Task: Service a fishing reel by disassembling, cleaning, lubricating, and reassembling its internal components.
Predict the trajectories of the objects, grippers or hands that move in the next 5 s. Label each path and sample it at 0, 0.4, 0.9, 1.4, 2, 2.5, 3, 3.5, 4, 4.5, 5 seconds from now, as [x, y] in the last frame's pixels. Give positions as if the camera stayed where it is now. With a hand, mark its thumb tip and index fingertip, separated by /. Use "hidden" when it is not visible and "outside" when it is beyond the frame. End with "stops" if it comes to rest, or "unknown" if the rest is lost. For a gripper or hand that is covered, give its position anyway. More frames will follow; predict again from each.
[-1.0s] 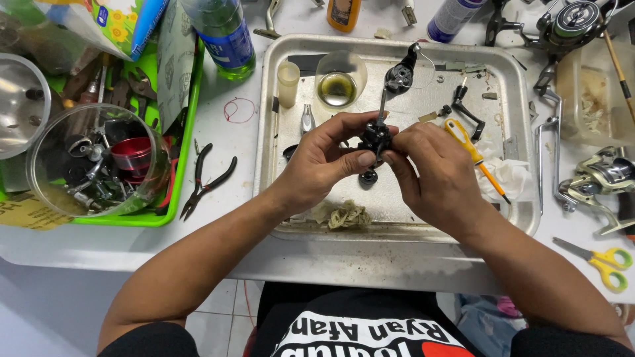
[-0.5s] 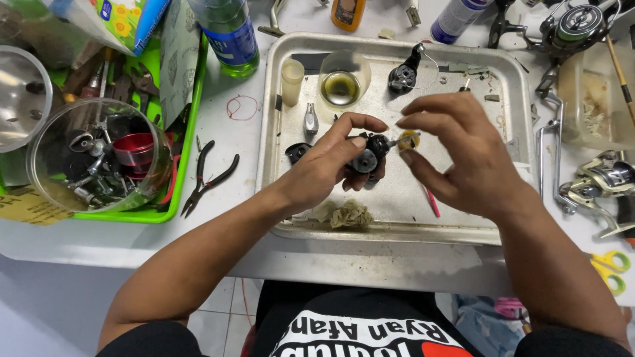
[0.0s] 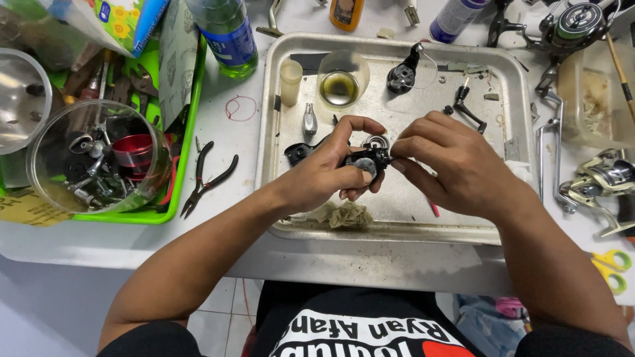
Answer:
black fishing reel body with shaft: [369, 161] [369, 164] [371, 162] [381, 139] [379, 139] [380, 140] [381, 141] [370, 152] [370, 159] stops
silver drive gear with axle: [365, 168] [365, 172] [367, 170] [384, 151] [387, 149] [387, 150] [386, 151] [366, 160] [367, 166] stops
left hand: [365, 178]/[381, 138] [365, 181]/[383, 144] [368, 174]/[392, 142] [372, 145]/[391, 114] [377, 155]/[386, 118] [379, 159]/[385, 119] [378, 159]/[385, 119] [363, 138]/[384, 131] [372, 172]/[384, 139] stops
right hand: [390, 161]/[394, 154] [390, 166]/[393, 162] [392, 158]/[395, 154] [386, 157]/[400, 149] [395, 152]/[399, 146] [395, 151]/[402, 150] [395, 153]/[398, 150] [401, 154]/[400, 132] [394, 162]/[399, 155] [395, 167]/[404, 163] [395, 167]/[402, 163]

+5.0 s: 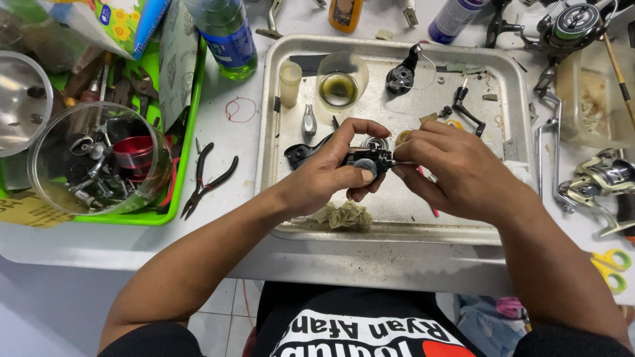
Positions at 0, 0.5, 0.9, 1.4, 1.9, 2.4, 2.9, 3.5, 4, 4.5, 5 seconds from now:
black fishing reel body with shaft: [368, 162] [368, 147] [380, 142] [376, 140] [377, 152] [380, 155] [379, 162] [381, 165] [383, 162] stops
silver drive gear with axle: [365, 169] [369, 154] [385, 151] [402, 146] [418, 152] [424, 159] [425, 168] [419, 171] [411, 169] [404, 167] [400, 165]
left hand: [368, 175]/[385, 139] [351, 131]/[384, 109] [372, 151]/[386, 115] [370, 148]/[381, 111] [360, 155]/[389, 112] [362, 158]/[391, 112] [358, 166]/[391, 108] [360, 169]/[390, 110] [365, 166]/[390, 111] [366, 163]/[390, 113] [374, 166]/[387, 131]
right hand: [394, 168]/[401, 163] [412, 138]/[429, 125] [390, 154]/[401, 147] [405, 150]/[414, 148] [430, 153]/[433, 152] [434, 161]/[439, 160] [436, 173]/[441, 165] [429, 176]/[436, 171] [421, 176]/[428, 166] [416, 170]/[420, 160] [408, 170]/[416, 160]

